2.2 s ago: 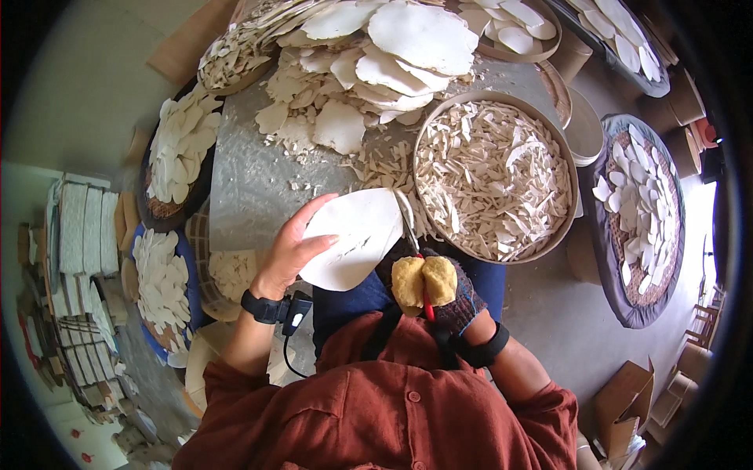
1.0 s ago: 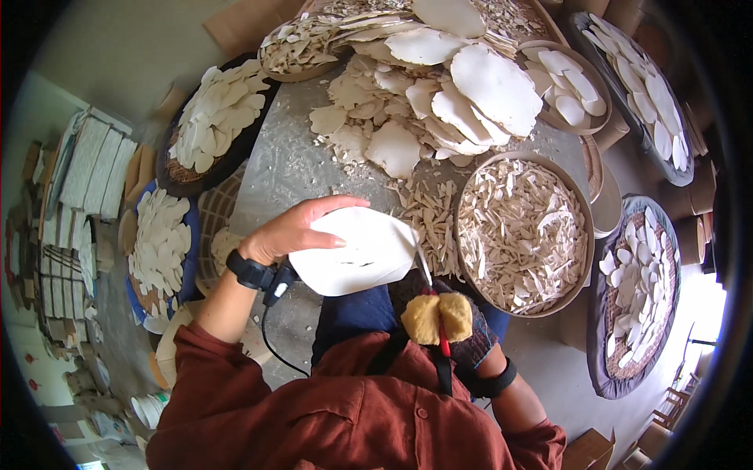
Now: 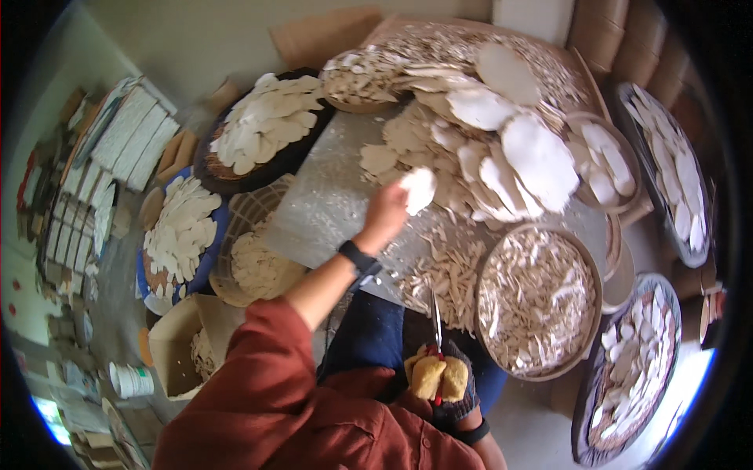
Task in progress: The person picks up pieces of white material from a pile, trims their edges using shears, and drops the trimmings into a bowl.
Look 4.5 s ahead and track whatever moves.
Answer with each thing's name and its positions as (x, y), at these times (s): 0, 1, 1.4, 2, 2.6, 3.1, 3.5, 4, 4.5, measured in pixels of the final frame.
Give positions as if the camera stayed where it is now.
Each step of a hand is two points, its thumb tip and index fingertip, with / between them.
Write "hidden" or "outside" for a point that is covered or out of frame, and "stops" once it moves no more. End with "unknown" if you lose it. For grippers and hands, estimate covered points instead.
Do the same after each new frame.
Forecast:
shears with yellow padded red handles: (439, 352) (451, 339) (430, 345) (410, 344) (420, 349) (430, 348) (449, 329) (435, 333) (432, 334)
roundish white slice: (418, 189) (435, 286) (349, 271) hidden hidden hidden hidden hidden hidden
irregular lobed white slice: (402, 189) (402, 189) (402, 189) (402, 189) (398, 177) (396, 247) (422, 296) (404, 263) (411, 259)
left hand: (414, 199)/(413, 187) (425, 291)/(417, 253) (329, 278)/(318, 255) (358, 216)/(361, 197) (380, 179)/(382, 176) (371, 258)/(368, 232) (392, 304)/(391, 269) (396, 266)/(362, 239) (411, 265)/(388, 227)
right hand: (424, 364)/(425, 353) (429, 356)/(427, 341) (425, 360)/(417, 357) (402, 361)/(397, 358) (409, 371)/(408, 362) (432, 360)/(416, 356) (427, 340)/(425, 323) (412, 358)/(413, 341) (417, 352)/(410, 337)

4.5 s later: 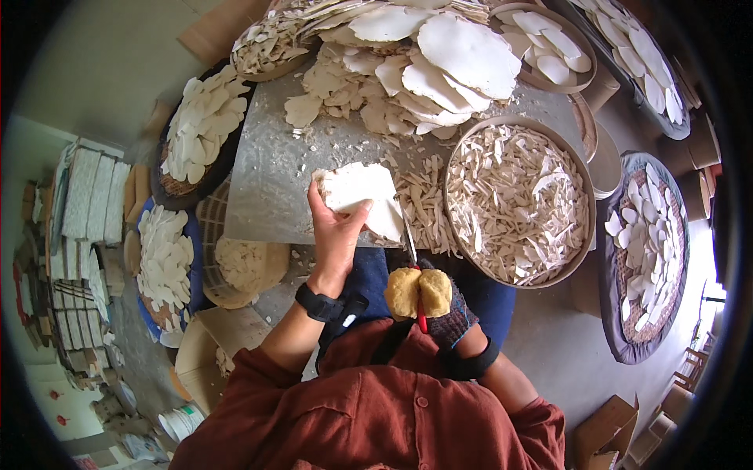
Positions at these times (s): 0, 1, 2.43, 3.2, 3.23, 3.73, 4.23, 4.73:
irregular lobed white slice: (362, 196) (350, 228) (374, 215) (380, 230) (381, 230) (382, 239) (385, 240) (382, 252)
left hand: (365, 203)/(330, 173) (355, 246)/(358, 237) (373, 221)/(348, 182) (376, 237)/(368, 194) (375, 236)/(368, 194) (379, 243)/(380, 199) (379, 244)/(382, 198) (379, 255)/(392, 209)
right hand: (405, 292)/(395, 278) (426, 283)/(404, 283) (408, 286)/(395, 277) (424, 278)/(402, 273) (426, 277)/(404, 273) (413, 292)/(401, 284) (423, 281)/(408, 277) (420, 289)/(407, 281)

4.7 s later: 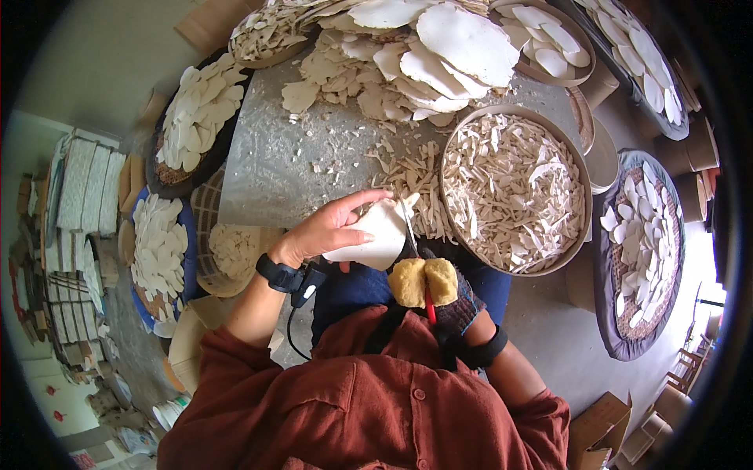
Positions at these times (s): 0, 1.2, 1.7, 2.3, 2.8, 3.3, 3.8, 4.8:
shears with yellow padded red handles: (419, 260) (412, 255) (413, 255) (408, 263) (398, 267) (396, 273) (416, 253) (388, 276)
irregular lobed white slice: (376, 235) (361, 194) (370, 200) (368, 197) (337, 181) (347, 196) (350, 194) (119, 220)
left hand: (374, 238)/(387, 194) (353, 202)/(331, 159) (362, 209)/(345, 167) (361, 201)/(355, 169) (323, 202)/(342, 197) (335, 207)/(349, 212) (341, 208)/(336, 187) (166, 195)/(163, 186)
right hand: (415, 275)/(402, 267) (423, 261)/(403, 260) (420, 263)/(406, 259) (404, 282)/(394, 270) (407, 264)/(387, 261) (401, 277)/(389, 272) (414, 265)/(396, 263) (386, 304)/(380, 289)

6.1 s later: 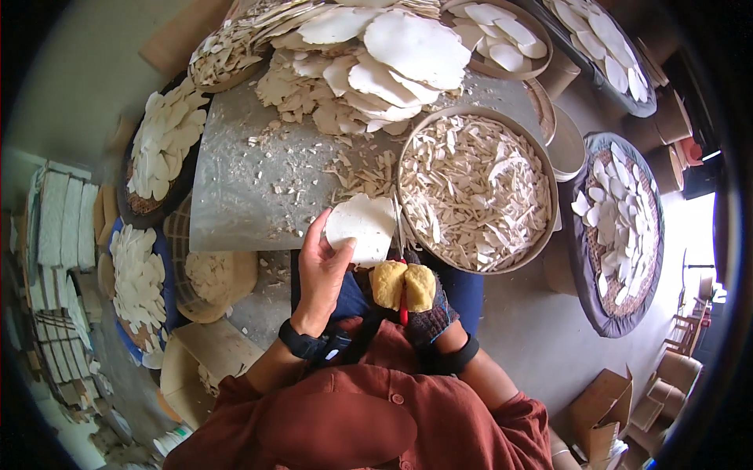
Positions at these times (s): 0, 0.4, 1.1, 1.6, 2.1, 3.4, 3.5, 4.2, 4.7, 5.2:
shears with yellow padded red handles: (402, 262) (412, 268) (403, 273) (395, 261) (388, 266) (388, 269) (391, 265) (378, 269) (370, 268) (373, 259)
small round white slice: (361, 229) (370, 225) (338, 232) (347, 230) (339, 223) (339, 222) (348, 231) (331, 225) (330, 226) (333, 220)
left hand: (351, 242)/(333, 211) (371, 233)/(348, 198) (319, 243)/(314, 221) (339, 236)/(316, 203) (338, 232)/(320, 192) (327, 224)/(319, 200) (331, 227)/(324, 202) (322, 222)/(311, 200) (322, 220)/(318, 195) (328, 216)/(323, 191)
right hand: (390, 285)/(379, 272) (392, 307)/(391, 286) (399, 294)/(384, 283) (393, 271)/(374, 265) (390, 281)/(371, 274) (383, 292)/(372, 282) (384, 286)/(371, 277) (379, 282)/(361, 279) (366, 287)/(353, 282) (363, 281)/(354, 277)

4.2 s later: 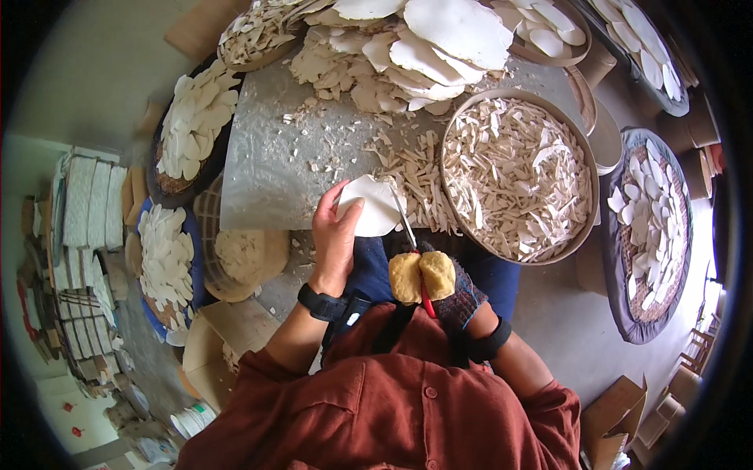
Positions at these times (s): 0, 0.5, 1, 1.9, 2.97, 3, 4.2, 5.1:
shears with yellow padded red handles: (416, 253) (408, 252) (411, 242) (397, 268) (415, 269) (415, 269) (430, 282) (417, 255)
narrow white slice: hidden hidden hidden hidden hidden hidden (378, 39) (327, 152)
left hand: (360, 202)/(349, 179) (361, 199)/(357, 174) (367, 196)/(363, 170) (155, 223)/(150, 215) (356, 169)/(365, 165) (354, 163)/(362, 158) (378, 68)/(389, 51) (316, 155)/(324, 150)
right hand: (418, 267)/(399, 262) (403, 271)/(389, 266) (400, 265)/(391, 261) (393, 291)/(389, 285) (410, 297)/(405, 281) (411, 298)/(406, 281) (416, 309)/(421, 286) (428, 271)/(405, 268)

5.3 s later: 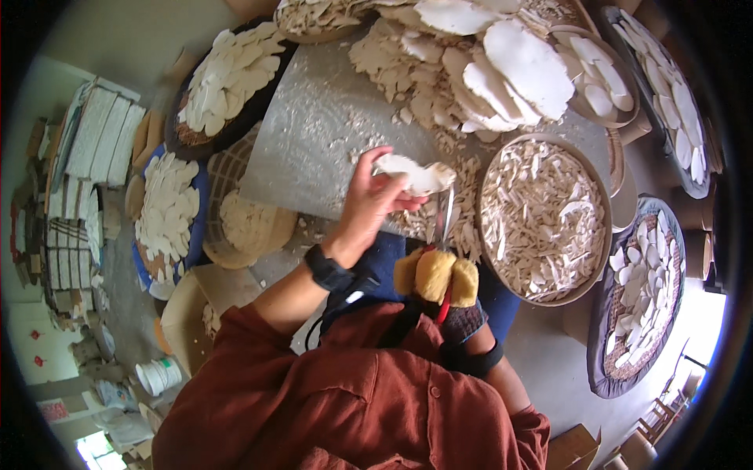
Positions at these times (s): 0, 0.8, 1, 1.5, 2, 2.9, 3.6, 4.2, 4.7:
shears with yellow padded red handles: (438, 254) (433, 246) (432, 250) (435, 255) (437, 255) (437, 258) (422, 271) (432, 287) (445, 264)
narrow white slice: (412, 175) (419, 180) (415, 179) (420, 209) (413, 201) (417, 221) (205, 209) hidden hidden
small brown-edged white offcut: hidden hidden hidden hidden hidden hidden hidden (448, 179) (408, 188)
left hand: (401, 175)/(400, 156) (418, 182)/(409, 154) (415, 183)/(403, 156) (417, 210)/(419, 183) (408, 197)/(405, 173) (415, 209)/(419, 200) (293, 178)/(294, 168) (437, 186)/(433, 180) (400, 191)/(404, 185)
right hand: (456, 264)/(428, 255) (417, 268)/(412, 255) (418, 271)/(410, 260) (413, 288)/(412, 268) (425, 278)/(414, 266) (432, 276)/(416, 266) (427, 281)/(408, 284) (419, 291)/(409, 284) (454, 278)/(428, 273)

